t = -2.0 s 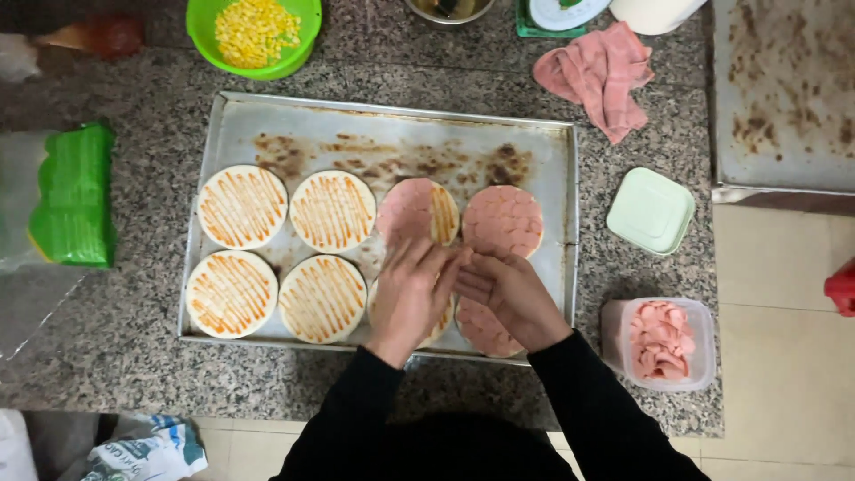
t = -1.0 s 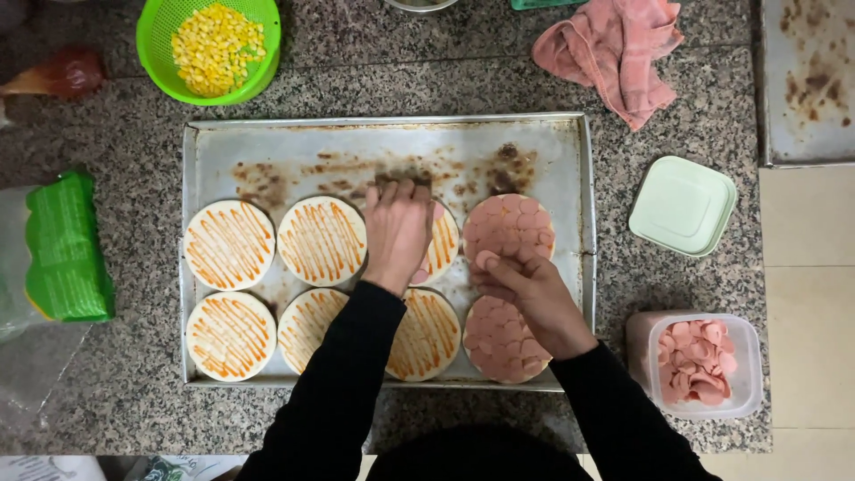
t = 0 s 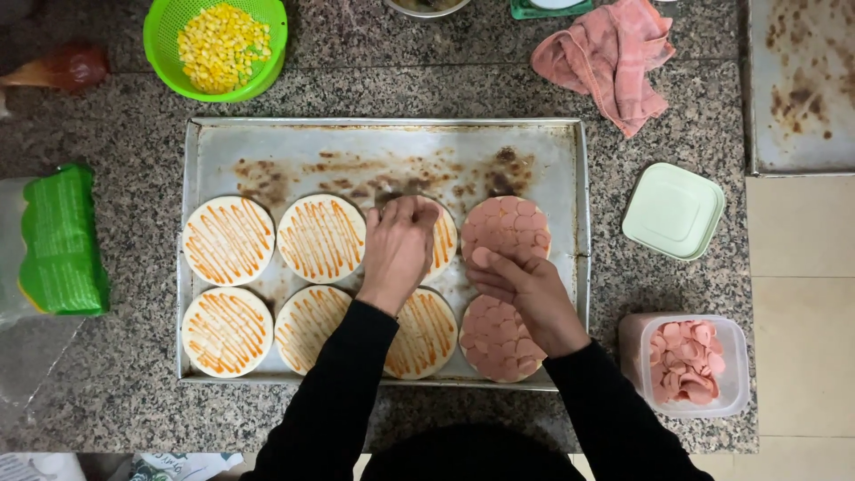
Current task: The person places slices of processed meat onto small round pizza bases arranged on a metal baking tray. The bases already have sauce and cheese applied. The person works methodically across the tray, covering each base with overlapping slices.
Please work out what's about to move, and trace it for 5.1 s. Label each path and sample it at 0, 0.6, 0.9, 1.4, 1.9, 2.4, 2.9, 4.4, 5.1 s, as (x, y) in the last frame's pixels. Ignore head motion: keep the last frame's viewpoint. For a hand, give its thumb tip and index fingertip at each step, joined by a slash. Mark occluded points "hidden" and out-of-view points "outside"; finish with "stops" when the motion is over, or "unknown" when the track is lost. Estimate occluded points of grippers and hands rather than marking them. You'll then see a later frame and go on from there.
handful of pink meat slices: (482, 257) (475, 266) (474, 276) (475, 275) (494, 265) (492, 265) (482, 275) hidden hidden
left hand: (427, 229)/(436, 218) (460, 262)/(469, 254) (459, 277)/(466, 271) (461, 280)/(460, 284) (450, 231)/(444, 237) (447, 221)/(436, 218) (474, 274)/(470, 263) (449, 245)/(438, 247) (540, 351)/(534, 343)
right hand: (488, 253)/(477, 255) (487, 261)/(476, 256) (483, 273)/(470, 266) (481, 266)/(472, 274) (506, 255)/(495, 264) (504, 254)/(493, 265) (487, 262)/(480, 270) (487, 274)/(476, 275) (741, 389)/(742, 387)

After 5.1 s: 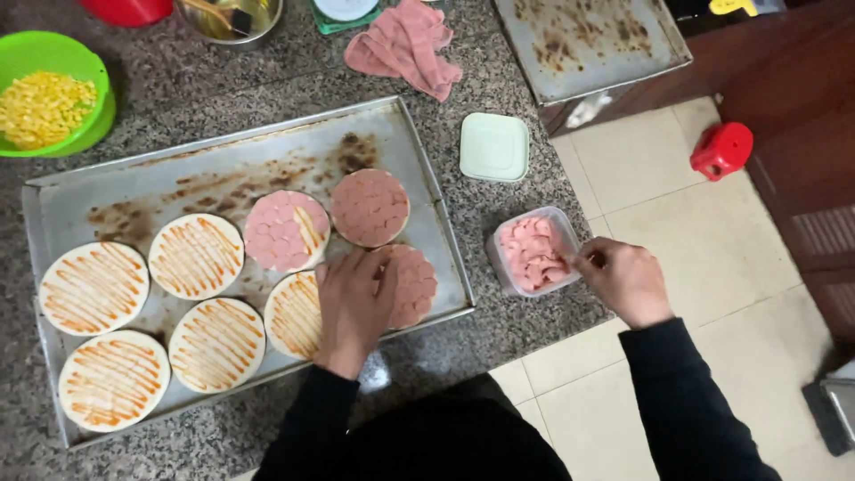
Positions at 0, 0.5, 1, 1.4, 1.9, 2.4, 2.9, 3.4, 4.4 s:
handful of pink meat slices: hidden hidden (504, 249) (394, 270) (310, 279) (331, 269) (348, 249) (348, 248) (343, 255)
left hand: (398, 268)/(394, 265) (437, 288)/(433, 294) (495, 277)/(495, 267) (394, 279)/(397, 271) (302, 282)/(297, 266) (319, 269)/(321, 261) (300, 244)/(301, 243) (312, 240)/(301, 247) (276, 251)/(275, 256)
right hand: (574, 254)/(577, 254) (551, 272)/(563, 265) (504, 244)/(493, 229) (409, 255)/(390, 264) (314, 278)/(306, 270) (328, 258)/(321, 265) (342, 240)/(338, 249) (343, 246)/(344, 250) (336, 253)/(335, 253)

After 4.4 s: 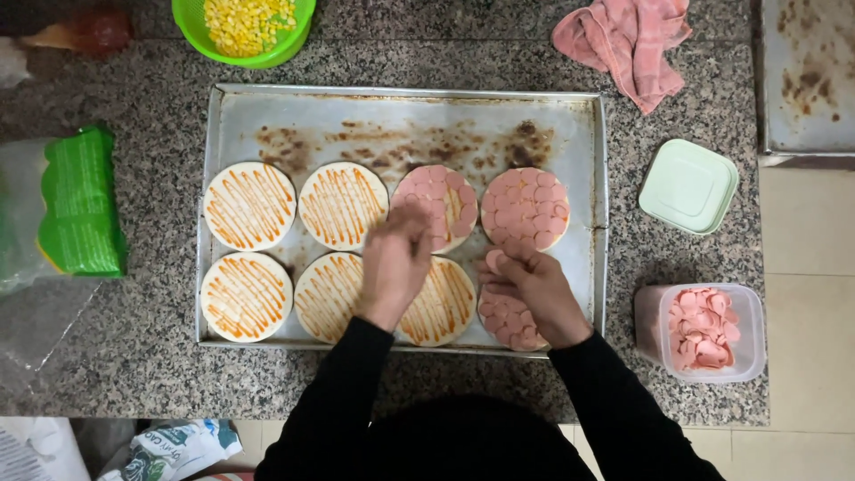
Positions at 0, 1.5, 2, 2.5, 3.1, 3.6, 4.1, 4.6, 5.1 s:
handful of pink meat slices: (497, 261) (497, 240) (500, 237) (491, 239) (500, 237) (502, 236) (485, 238) hidden hidden
left hand: (432, 233)/(427, 236) (449, 196)/(449, 195) (451, 194)/(443, 197) (484, 240)/(486, 231) (471, 244)/(468, 241) (453, 206)/(448, 206) (461, 223)/(453, 227) (439, 218)/(434, 215) (450, 220)/(443, 225)
right hand: (494, 259)/(486, 253) (494, 237)/(494, 224) (499, 232)/(497, 231) (499, 234)/(487, 235) (500, 233)/(497, 232) (504, 232)/(503, 230) (491, 236)/(486, 235) (485, 245)/(473, 242) (489, 244)/(477, 243)

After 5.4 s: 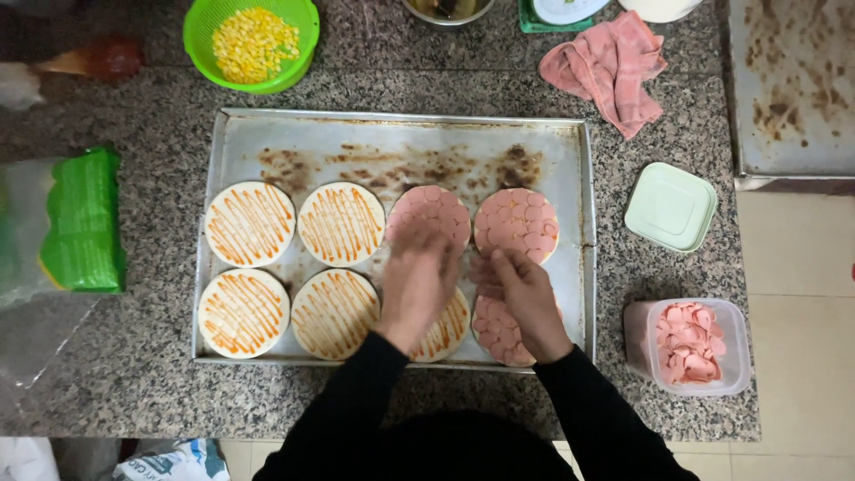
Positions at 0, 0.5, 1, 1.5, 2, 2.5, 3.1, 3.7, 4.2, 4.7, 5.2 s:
handful of pink meat slices: hidden hidden hidden hidden hidden (735, 342) (512, 343) (454, 342) (480, 319) stops
left hand: (459, 251)/(454, 252) (588, 389)/(586, 396) (585, 377)/(593, 368) (605, 406)/(603, 390) (609, 407)/(606, 393) (622, 403)/(622, 390) (512, 359)/(499, 345) (440, 332)/(436, 329) (407, 296)/(406, 295) (428, 283)/(420, 287) (431, 282)/(418, 286)
right hand: (491, 254)/(478, 253) (615, 307)/(587, 303) (737, 353)/(736, 336) (696, 381)/(683, 367) (695, 393)/(707, 386) (732, 332)/(716, 317) (524, 320)/(518, 308) (453, 319)/(451, 332) (480, 298)/(477, 306) stops

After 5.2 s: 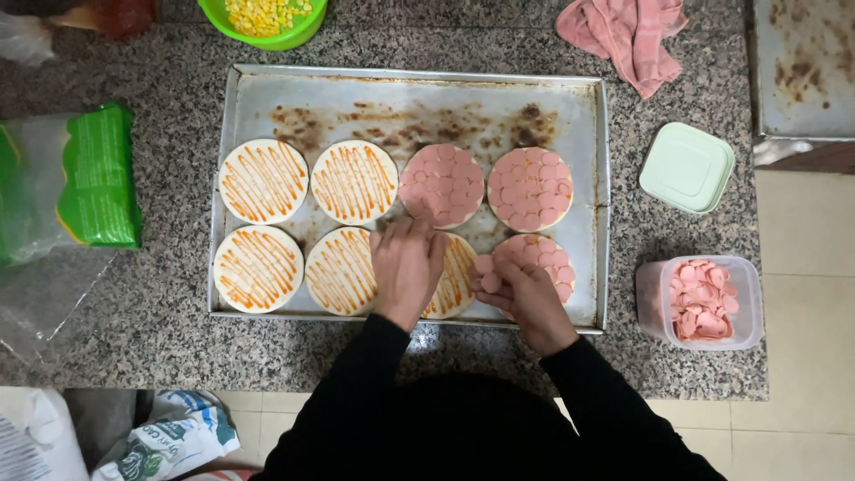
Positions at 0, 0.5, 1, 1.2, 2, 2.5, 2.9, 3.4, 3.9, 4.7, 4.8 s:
handful of pink meat slices: (489, 277) (473, 289) (479, 281) (489, 275) (488, 275) (468, 288) (481, 288) (484, 285) (471, 288) (487, 292) (485, 291)
round pink meat slice: hidden hidden hidden (410, 259) (435, 256) stops
left hand: (443, 238)/(431, 242) (461, 279)/(461, 273) (450, 278)/(446, 274) (424, 262)/(420, 263) (435, 255)/(427, 258) (455, 282)/(450, 278) (431, 278)/(429, 277) (438, 277)/(429, 281) (461, 291)/(460, 283) (427, 290)/(422, 292) (440, 295)/(435, 296)
right hand: (493, 255)/(488, 264) (466, 268)/(461, 275) (475, 264)/(471, 272) (489, 259)/(488, 266) (485, 265)/(480, 258) (467, 276)/(455, 268) (474, 294)/(467, 270) (478, 283)/(477, 273) (472, 284)/(466, 271) (482, 291)/(480, 277) (482, 290)/(481, 278)

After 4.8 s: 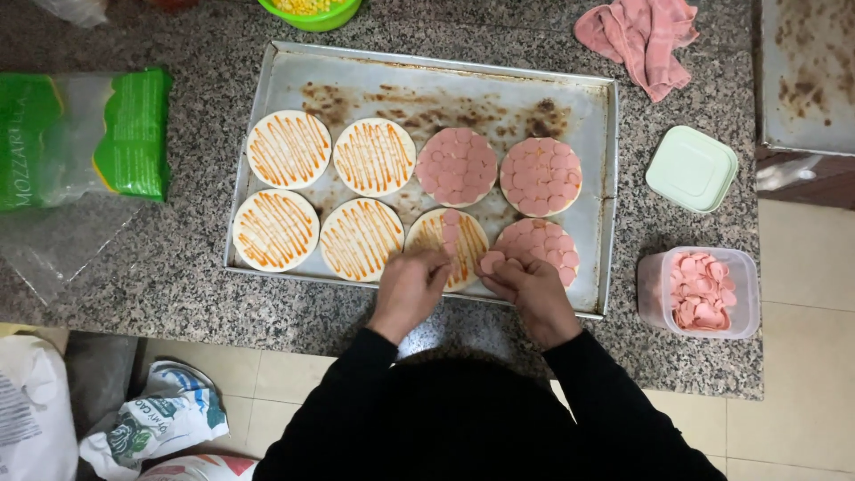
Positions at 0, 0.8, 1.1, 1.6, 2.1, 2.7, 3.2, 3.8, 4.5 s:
handful of pink meat slices: (493, 263) (483, 260) (476, 266) (471, 279) (477, 277) (489, 274) (482, 268) (470, 248) (478, 241)
left hand: (449, 266)/(444, 267) (449, 258)/(441, 258) (470, 265)/(473, 258) (465, 280)/(464, 273) (447, 281)/(444, 282) (447, 284)/(440, 291) (440, 277)/(437, 279) (449, 248)/(445, 246) (433, 216)/(426, 216)
right hand: (490, 260)/(490, 252) (487, 249)/(489, 256) (476, 250)/(472, 259) (468, 265)/(472, 285) (476, 264)/(474, 275) (495, 265)/(486, 269) (488, 257)/(480, 267) (470, 237)/(467, 250) (482, 231)/(478, 242)

